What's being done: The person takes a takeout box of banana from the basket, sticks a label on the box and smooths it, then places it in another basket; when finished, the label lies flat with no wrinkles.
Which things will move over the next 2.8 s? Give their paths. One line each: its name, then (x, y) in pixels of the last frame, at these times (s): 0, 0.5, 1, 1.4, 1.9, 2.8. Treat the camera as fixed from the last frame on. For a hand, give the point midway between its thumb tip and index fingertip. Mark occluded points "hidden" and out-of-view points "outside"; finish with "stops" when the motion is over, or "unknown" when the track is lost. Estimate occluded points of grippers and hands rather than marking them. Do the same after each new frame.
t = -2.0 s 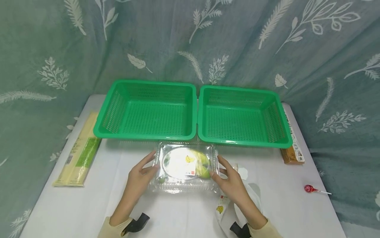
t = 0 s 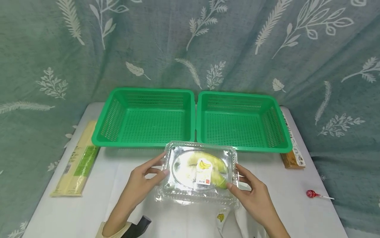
clear plastic takeout box of bananas: (200, 171) (213, 158) (232, 129) (234, 117) (235, 118) (233, 120)
left hand: (160, 162) (172, 147) (192, 119) (200, 108) (205, 110) (205, 112)
right hand: (223, 173) (240, 156) (256, 124) (254, 112) (253, 111) (250, 116)

